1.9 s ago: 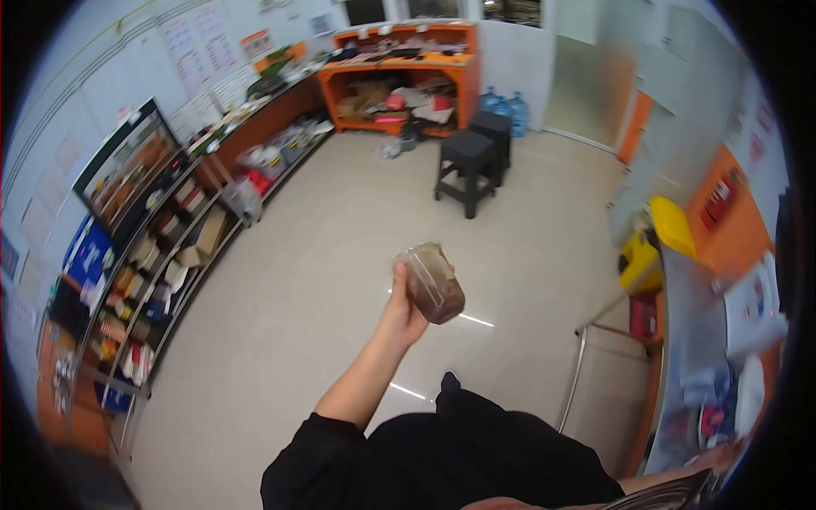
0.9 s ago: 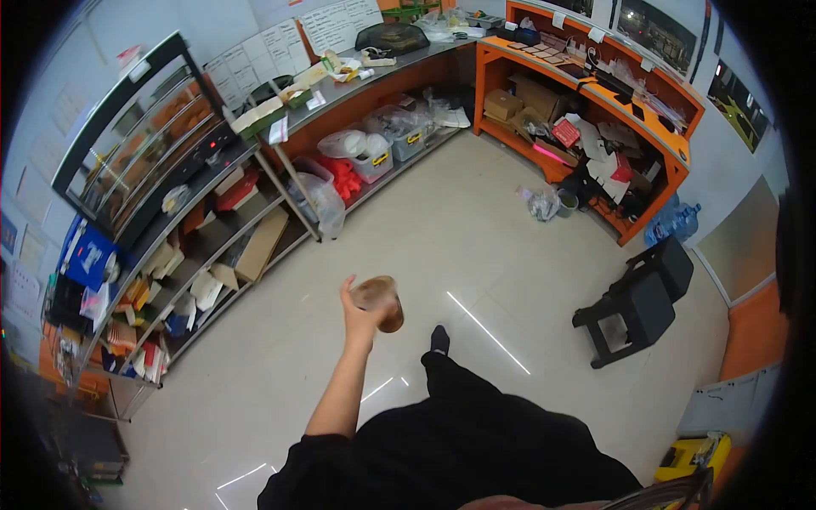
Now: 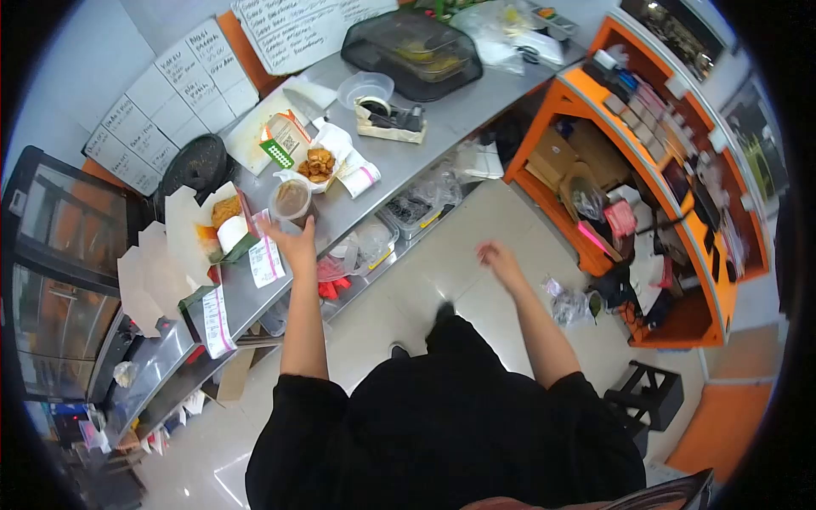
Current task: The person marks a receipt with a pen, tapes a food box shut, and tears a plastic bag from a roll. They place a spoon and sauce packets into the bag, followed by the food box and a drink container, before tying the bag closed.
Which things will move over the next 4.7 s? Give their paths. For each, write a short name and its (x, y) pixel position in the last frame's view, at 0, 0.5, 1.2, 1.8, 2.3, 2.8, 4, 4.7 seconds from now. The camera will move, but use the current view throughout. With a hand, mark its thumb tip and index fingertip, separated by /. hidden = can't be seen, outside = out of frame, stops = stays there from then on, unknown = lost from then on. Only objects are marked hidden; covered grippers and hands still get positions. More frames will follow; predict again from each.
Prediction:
black pen: hidden (400, 107) (397, 126) (380, 147) (386, 148) (388, 147) (394, 151) (400, 150)
left hand: (310, 222)/(267, 221) (361, 183)/(344, 182) (372, 192)/(357, 175) (369, 191)/(357, 175) (369, 191)/(358, 176) (369, 191)/(358, 176) (369, 191)/(356, 181) (369, 190)/(352, 179)
right hand: (484, 251)/(476, 249) (409, 107)/(397, 101) (409, 122)/(400, 121) (367, 158)/(365, 154) (366, 168)/(368, 165) (369, 165)/(371, 164) (375, 173)/(376, 170) (381, 171)/(380, 168)

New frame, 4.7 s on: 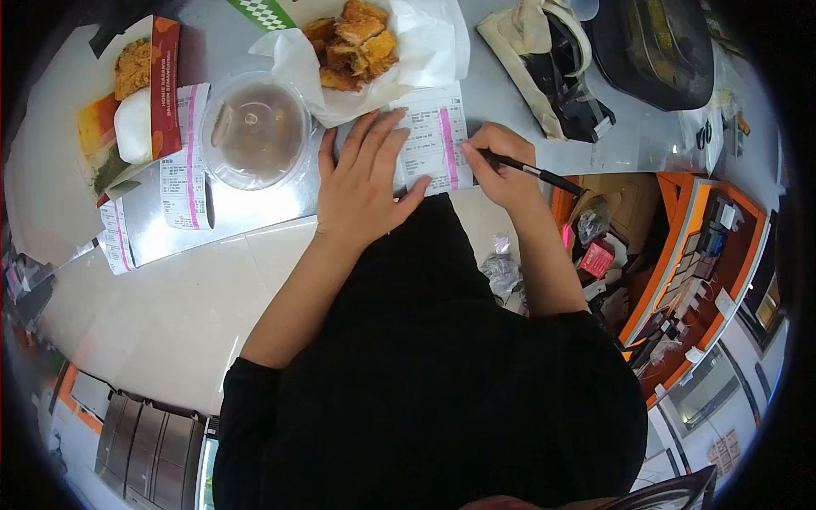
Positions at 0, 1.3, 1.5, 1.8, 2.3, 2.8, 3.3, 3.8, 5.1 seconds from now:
white and orange food box: (344, 38) (372, 8) (372, 18) (379, 5) (393, 9) (391, 20) (454, 70) (423, 70) (293, 140)
black pen: (529, 171) (509, 83) stops
left hand: (421, 178)/(405, 137) (369, 122)/(358, 85) (339, 64)/(298, 19) outside (304, 1)/outside (312, 25)/outside (397, 132)/(420, 83) (368, 127)/(377, 63) (317, 202)/(284, 159)
right hand: (466, 150)/(469, 148) (413, 105)/(420, 77) (442, 7)/outside outside outside (421, 90)/(454, 22) (466, 112)/(486, 73) (486, 57)/(482, 11) (339, 196)/(336, 172)

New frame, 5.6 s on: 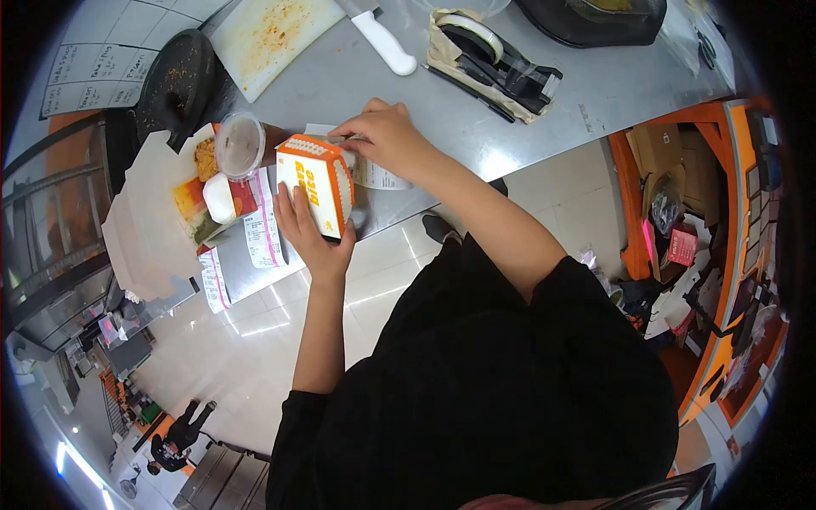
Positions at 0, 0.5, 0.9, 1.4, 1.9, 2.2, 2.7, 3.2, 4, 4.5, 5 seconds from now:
white and orange food box: (316, 186) (315, 184) (313, 180) (316, 181) (315, 181) (314, 183) (344, 142) (312, 154) (352, 255) (440, 279) (530, 257)
black pen: (469, 93) (469, 93) (469, 93) (469, 93) (469, 93) (469, 93) (448, 108) (428, 157) (421, 119) stops
left hand: (347, 219)/(296, 187) (348, 215)/(298, 181) (348, 198)/(306, 170) (352, 199)/(310, 171) (354, 208)/(318, 175) (348, 208)/(293, 182) (375, 175)/(330, 135) (351, 180)/(296, 152) (371, 288)/(323, 250) (437, 303)/(451, 303) (513, 287)/(536, 273)
right hand: (351, 146)/(337, 132) (359, 153)/(345, 136) (355, 166)/(358, 138) (358, 161)/(359, 126) (346, 153)/(335, 131) (371, 180)/(351, 156) (480, 122)/(477, 95) (416, 163)/(423, 151) (415, 230)/(407, 168) (450, 245)/(427, 205) (516, 63)/(518, 62)

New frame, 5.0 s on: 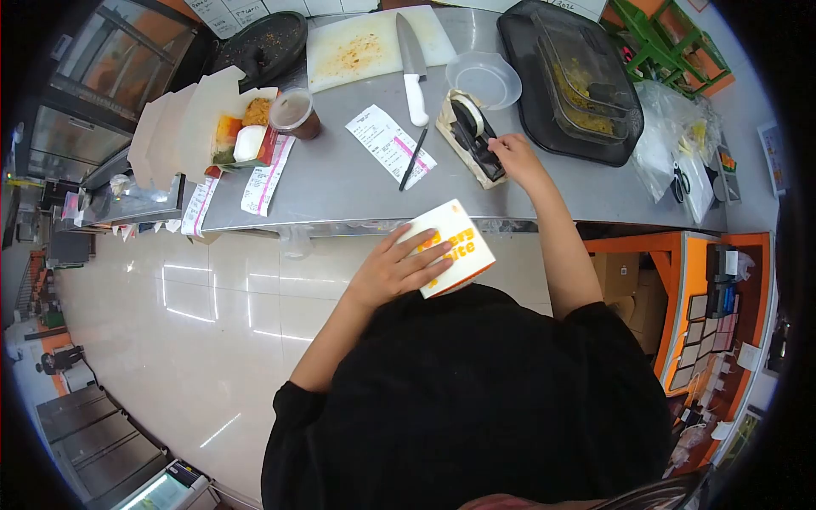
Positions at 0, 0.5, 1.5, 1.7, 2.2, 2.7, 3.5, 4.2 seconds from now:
lidded plastic cup of brown drink: (297, 115) (297, 115) (297, 115) (297, 115) (297, 115) (297, 115) (297, 115) (301, 138)
white and orange food box: (446, 249) (508, 209) (482, 196) (481, 192) (483, 196) (474, 205) (380, 166) (378, 122)
left hand: (428, 270)/(447, 260) (487, 235)/(513, 219) (464, 227)/(484, 207) (465, 221)/(484, 204) (469, 228)/(487, 208) (465, 238)/(476, 211) (378, 195)/(391, 177) (316, 140)/(307, 109)
right hand: (491, 141)/(495, 144) (519, 150)/(515, 159) (519, 202)/(508, 218) (505, 199)/(496, 217) (502, 208)/(496, 229) (487, 235)/(479, 236) (406, 182)/(398, 155) (491, 243)/(492, 225)

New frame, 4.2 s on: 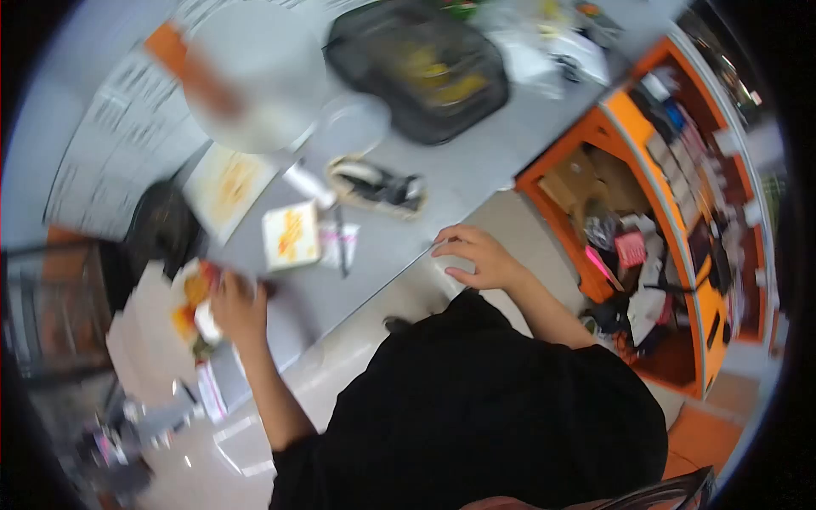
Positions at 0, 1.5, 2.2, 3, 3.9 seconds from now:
clear plastic bag: hidden (588, 40) (640, 7) (604, 60) (598, 48)
left hand: (258, 288)/(231, 269) (593, 63)/(592, 52) (622, 31)/(619, 34) (595, 33)/(595, 39) (594, 32)/(587, 28)
right hand: (452, 269)/(442, 256) (600, 39)/(600, 38) (667, 17)/(663, 17) (667, 79)/(670, 76) (673, 85)/(677, 83)

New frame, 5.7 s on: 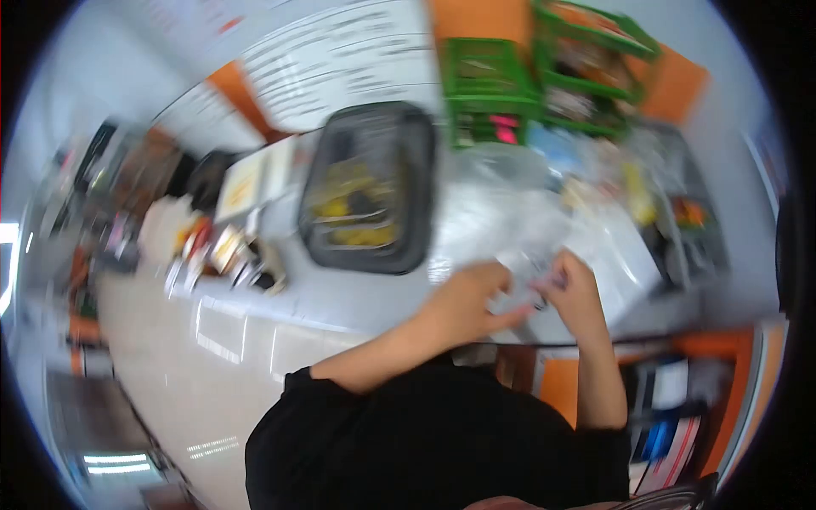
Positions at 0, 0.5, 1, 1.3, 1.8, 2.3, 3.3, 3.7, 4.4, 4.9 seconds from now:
clear plastic bag: (523, 274) (440, 336) (307, 352) (270, 391) (308, 367) (393, 284) (478, 188) (478, 192) (483, 189) (637, 243)
clear packet of black plastic spoons: (698, 259) (698, 259) (698, 259) (698, 259) (698, 259) (698, 259) (694, 258) (705, 251) (705, 252) (706, 242)
left hand: (523, 313)/(501, 295) (372, 342)/(362, 340) (260, 339)/(265, 331) (265, 393)/(254, 382) (266, 358)/(266, 345) (350, 226)/(348, 207) (464, 147)/(455, 140) (462, 144)/(454, 139) (455, 144)/(453, 140) (690, 250)/(707, 215)
right hand: (530, 283)/(557, 279) (527, 305)/(520, 302) (368, 318)/(366, 325) (298, 381)/(299, 377) (316, 349)/(326, 337) (710, 272)/(708, 263) (709, 256)/(716, 241) (717, 239)/(719, 234) (703, 247)/(708, 236) (721, 256)/(720, 253)

